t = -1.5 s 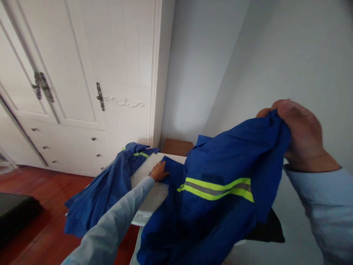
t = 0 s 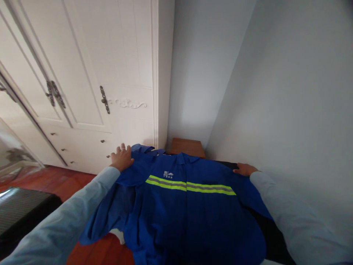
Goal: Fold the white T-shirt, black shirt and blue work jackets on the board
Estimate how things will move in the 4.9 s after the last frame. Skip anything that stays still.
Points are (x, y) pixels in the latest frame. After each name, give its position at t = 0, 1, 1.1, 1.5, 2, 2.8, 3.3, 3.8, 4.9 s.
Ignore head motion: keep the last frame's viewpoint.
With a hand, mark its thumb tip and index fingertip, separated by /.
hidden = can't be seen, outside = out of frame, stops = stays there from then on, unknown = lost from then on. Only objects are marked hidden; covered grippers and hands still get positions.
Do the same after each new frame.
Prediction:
left hand: (133, 159)/(130, 150) (126, 149)/(122, 150) unknown

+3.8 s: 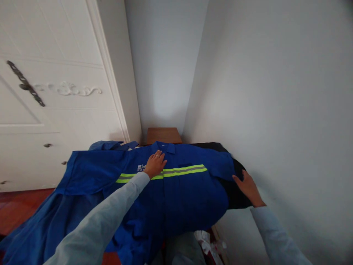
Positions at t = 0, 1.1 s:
left hand: (165, 161)/(165, 155) (181, 176)/(178, 165)
right hand: (232, 174)/(238, 169) (237, 205)/(237, 204)

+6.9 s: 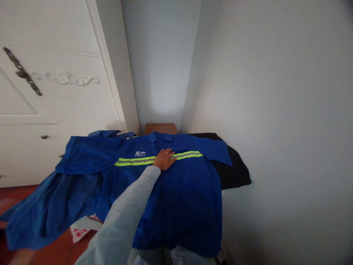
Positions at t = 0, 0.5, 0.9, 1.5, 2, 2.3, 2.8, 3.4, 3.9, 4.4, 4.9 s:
blue work jacket with reflective stripe: (163, 181) (163, 181) (162, 183) (162, 185) (163, 180) (163, 180) (162, 181) (161, 183) (163, 186) (161, 189) (161, 191)
left hand: (176, 158)/(175, 152) (173, 155)/(173, 154) (151, 150)/(152, 152) (113, 155)/(108, 156) (77, 148)/(71, 149) (71, 148)/(66, 148) (70, 150)/(62, 158) (49, 143)/(49, 142) (114, 214)/(104, 208) (82, 234)/(93, 231) outside

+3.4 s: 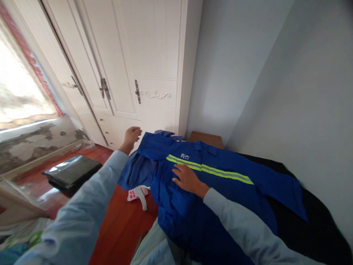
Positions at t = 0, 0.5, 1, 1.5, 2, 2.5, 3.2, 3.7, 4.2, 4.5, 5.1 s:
blue work jacket with reflective stripe: (199, 188) (200, 193) (199, 194) (198, 196) (199, 194) (203, 190) (200, 186) stops
left hand: (143, 132)/(142, 132) (160, 194)/(155, 186) (145, 194)/(148, 197) (132, 262)/(144, 239) (124, 250)/(121, 237) (211, 177)/(211, 173) (217, 171)/(214, 163) (218, 171)/(214, 163) unknown
right hand: (173, 179)/(172, 171) (172, 180)/(170, 172) (172, 180)/(170, 172) (172, 180)/(170, 172) (171, 182)/(170, 173) (257, 215)/(254, 208) (262, 203)/(260, 206) (273, 203)/(269, 207) (264, 192)/(265, 196) (266, 188)/(276, 197) (266, 187)/(273, 194)

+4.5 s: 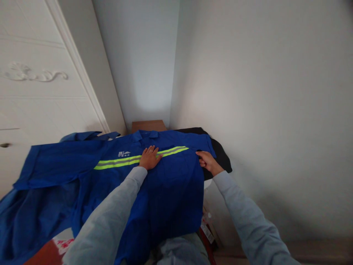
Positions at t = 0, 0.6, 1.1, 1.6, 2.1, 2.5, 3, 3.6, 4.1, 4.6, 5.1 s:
right hand: (194, 151)/(200, 154) (194, 150)/(199, 153) (200, 146)/(203, 149) (202, 162)/(201, 163) (207, 148)/(206, 151) (210, 141)/(211, 142) (213, 140)/(212, 143) unknown

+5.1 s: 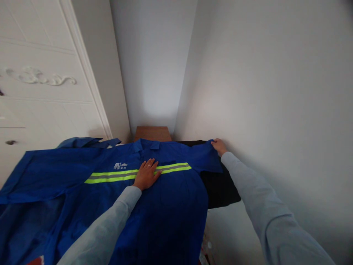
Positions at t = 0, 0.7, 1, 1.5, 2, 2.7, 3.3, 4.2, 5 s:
blue work jacket with reflective stripe: (148, 194) (148, 194) (148, 195) (150, 194) (148, 195) (144, 196) (145, 195) (145, 200) (143, 202)
right hand: (211, 142)/(211, 142) (206, 147)/(208, 148) (210, 146)/(214, 143) (194, 149)/(191, 147) (194, 146)/(194, 142) (202, 171)/(200, 162) (212, 194)/(209, 188) outside outside

